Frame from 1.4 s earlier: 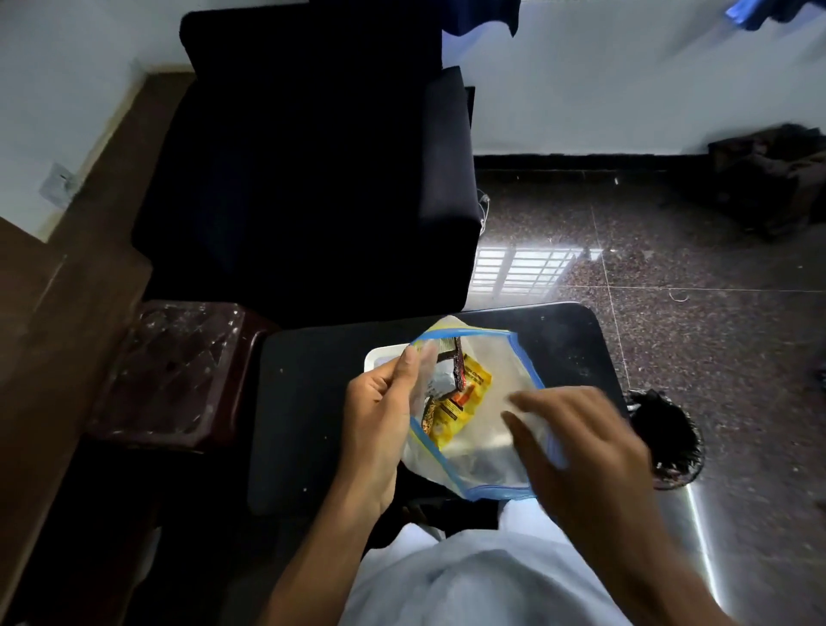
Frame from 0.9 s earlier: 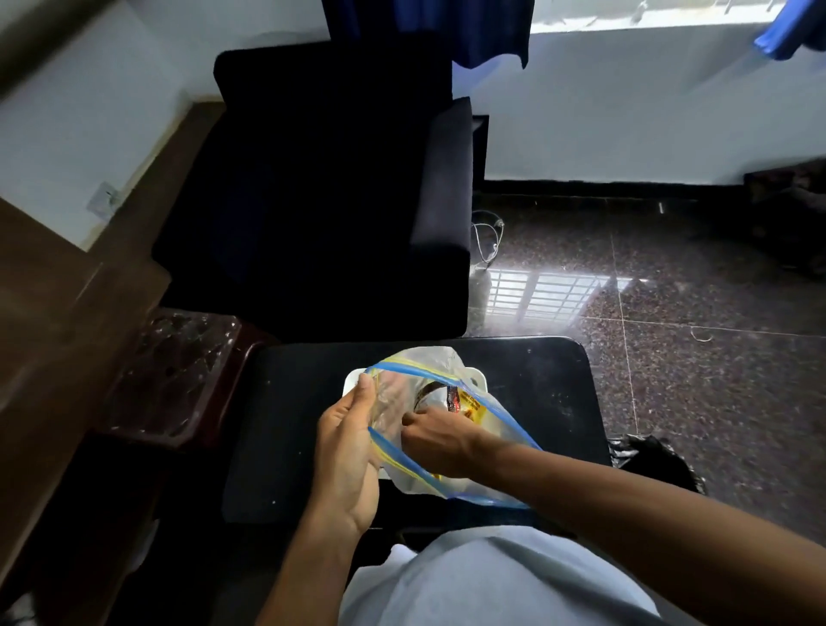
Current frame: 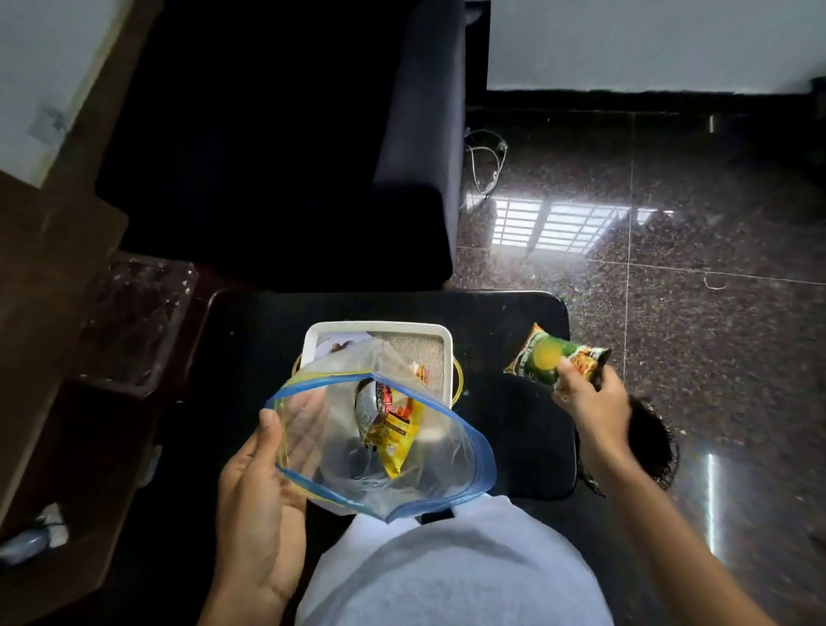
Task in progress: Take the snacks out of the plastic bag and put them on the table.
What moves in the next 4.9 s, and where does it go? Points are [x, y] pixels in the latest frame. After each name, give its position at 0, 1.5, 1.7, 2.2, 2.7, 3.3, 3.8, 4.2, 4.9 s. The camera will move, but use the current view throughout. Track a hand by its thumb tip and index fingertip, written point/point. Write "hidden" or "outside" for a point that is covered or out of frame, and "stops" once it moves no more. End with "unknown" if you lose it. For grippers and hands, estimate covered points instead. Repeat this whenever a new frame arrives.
clear zip bag with blue seal: [381, 436] [317, 472] [276, 497] [213, 532] [219, 527] [296, 457] hidden hidden [299, 476]
green snack packet: [555, 360] hidden [516, 416] stops
dark red Mixture snack packet: [374, 407] [296, 435] [263, 441] [298, 450] [210, 498] [494, 343] [511, 363] [511, 373] [506, 382]
yellow Zoff soya chunks packet: [399, 434] [308, 463] [251, 500] [195, 536] [189, 459] [303, 439] hidden hidden [282, 464]
left hand: [269, 410]/[307, 394] [228, 421]/[263, 409] [212, 426]/[245, 418] [163, 435]/[189, 439] [167, 429]/[191, 430] [183, 422]/[230, 408] unknown
right hand: [558, 360]/[565, 362] [346, 440]/[343, 432] [310, 467]/[280, 449] [292, 433]/[284, 411] [219, 506]/[229, 483] [491, 337]/[503, 332] [508, 363]/[520, 372] [511, 388]/[515, 395] [309, 477]/[299, 468]

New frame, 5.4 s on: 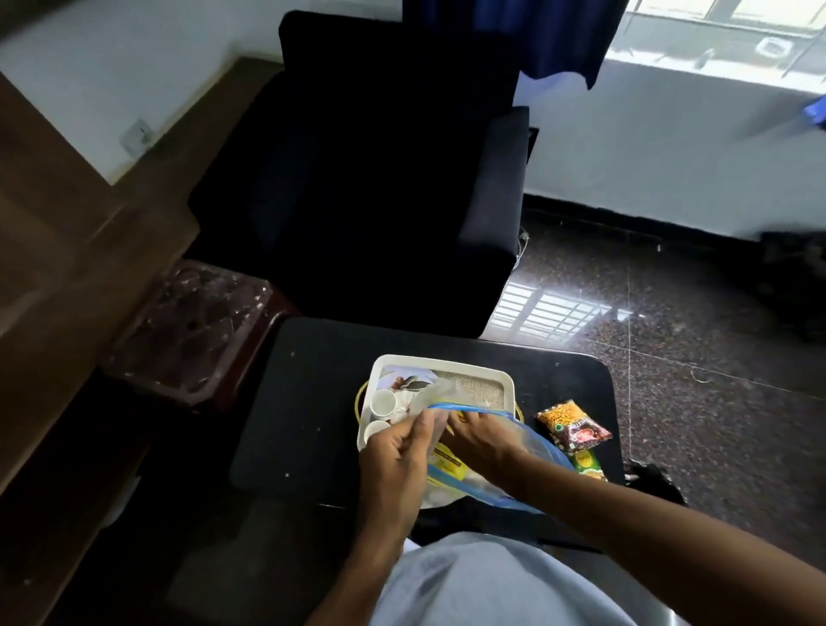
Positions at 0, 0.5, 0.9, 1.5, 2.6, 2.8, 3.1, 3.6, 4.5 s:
clear zip bag with blue seal: [484, 467] [468, 497] [478, 505] [503, 497] [548, 486] [556, 484] [574, 486] [545, 489] [456, 555]
yellow Zoff soya chunks packet: [448, 462] [428, 466] [436, 475] [607, 393] [557, 399] stops
left hand: [426, 410]/[452, 411] [411, 406]/[432, 408] [415, 409]/[436, 410] [449, 397]/[466, 404] unknown
right hand: [458, 427]/[441, 412] [442, 451]/[434, 442] [421, 458]/[422, 430] [650, 326]/[657, 335] [581, 401]/[579, 403] [588, 411]/[587, 413] [605, 433]/[605, 432] [550, 455]/[538, 381] [510, 585]/[500, 537]

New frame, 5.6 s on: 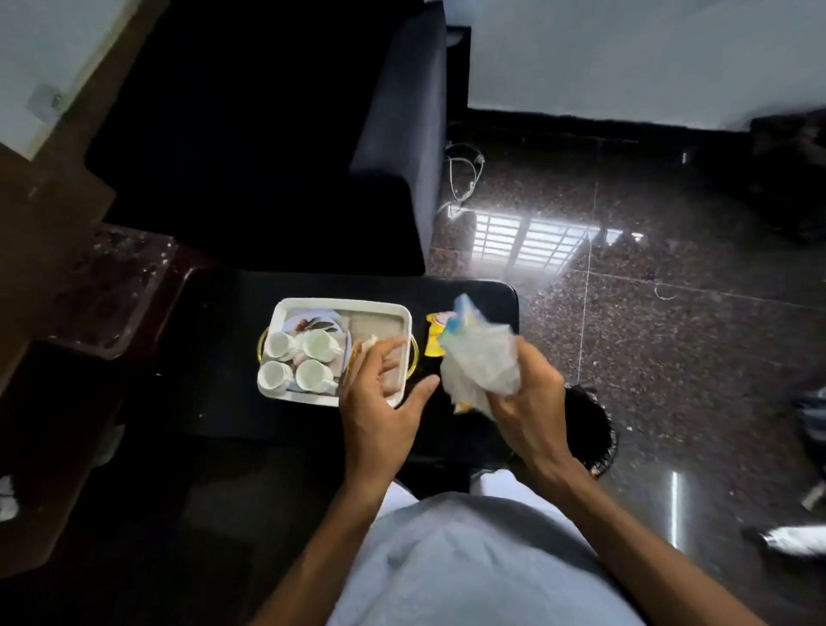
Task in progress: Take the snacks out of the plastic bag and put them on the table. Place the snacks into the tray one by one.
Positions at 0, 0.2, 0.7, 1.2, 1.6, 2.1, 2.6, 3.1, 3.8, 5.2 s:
clear zip bag with blue seal: [479, 355] [490, 365] [544, 440] [575, 436] [563, 424] [578, 431] stops
yellow Zoff soya chunks packet: [438, 333] [438, 333] [438, 333] [438, 333] [438, 333] [438, 333] [453, 329] [421, 312] [306, 284] [293, 300]
left hand: [439, 378]/[414, 340] [513, 387]/[484, 352] [550, 425]/[556, 408] [561, 427]/[556, 415] [567, 418]/[562, 417] [461, 338]/[466, 332] [437, 344]/[436, 336] [399, 319]/[393, 287] [290, 289]/[289, 279] [272, 300]/[276, 296]
right hand: [473, 367]/[483, 342] [489, 387]/[506, 359] [551, 422]/[560, 401] [570, 441]/[582, 426] [566, 452]/[580, 435] [505, 346]/[506, 341] [464, 333]/[473, 337] [422, 304]/[419, 296] [312, 299]/[333, 277] [337, 309]/[345, 302]

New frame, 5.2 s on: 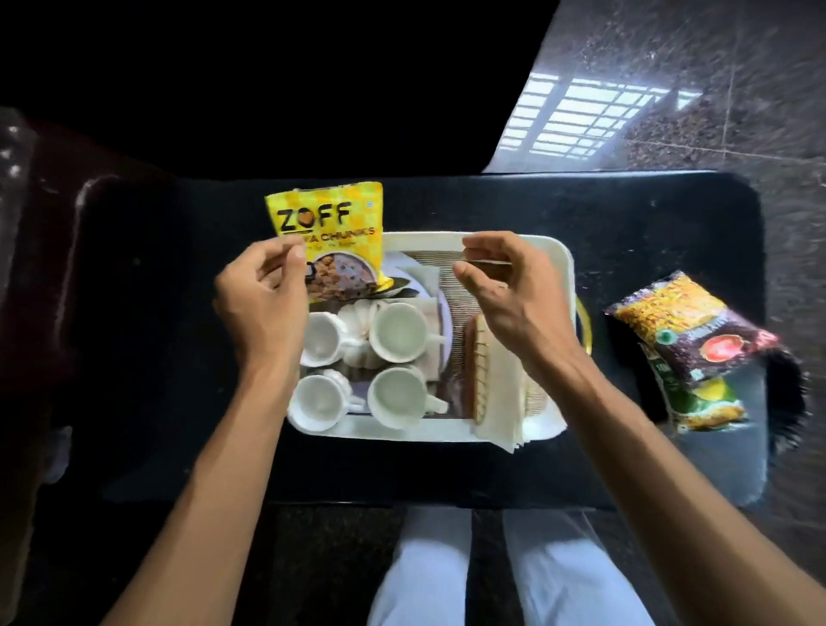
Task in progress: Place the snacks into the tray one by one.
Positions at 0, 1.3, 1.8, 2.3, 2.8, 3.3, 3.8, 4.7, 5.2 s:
green snack packet: [700, 398] [700, 398] [700, 398] [700, 398] [700, 398] [700, 398] [699, 392] [698, 382] [715, 344]
dark red Mixture snack packet: [690, 329] [695, 316] [592, 236] [452, 226] [449, 234] [438, 237] [431, 236] stops
left hand: [295, 249]/[299, 238] [675, 310]/[670, 282] [563, 252]/[568, 206] [436, 246]/[419, 223] [411, 245]/[417, 245] [402, 248]/[394, 238] [609, 286]/[611, 266] [685, 368]/[683, 357] [710, 372]/[725, 296]
right hand: [457, 263]/[465, 242] [736, 311]/[749, 290] [645, 207]/[671, 144] [449, 265]/[475, 230] [444, 260]/[468, 235] [449, 256]/[482, 225] [641, 314]/[658, 294] [707, 401]/[723, 375] [730, 375]/[758, 306]

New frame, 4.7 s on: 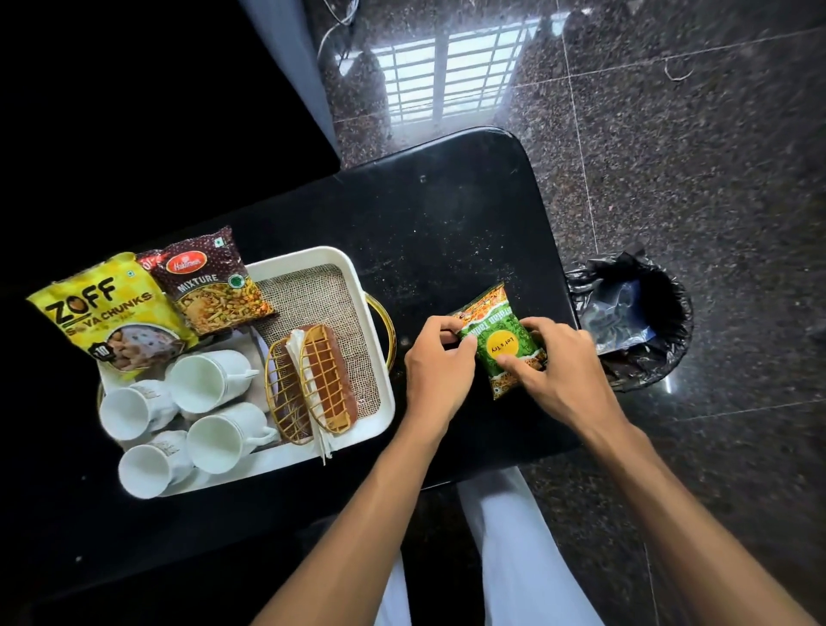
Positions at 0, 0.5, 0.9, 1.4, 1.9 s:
green snack packet: [499, 339] [452, 314] [351, 251] [297, 258] [305, 257]
left hand: [469, 335]/[467, 324] [441, 346]/[434, 271] [324, 287]/[304, 253] [266, 285]/[270, 269] [277, 279]/[278, 259]
right hand: [499, 358]/[523, 325] [458, 343]/[462, 272] [334, 285]/[378, 226] [289, 267]/[302, 240] [302, 269]/[323, 238]

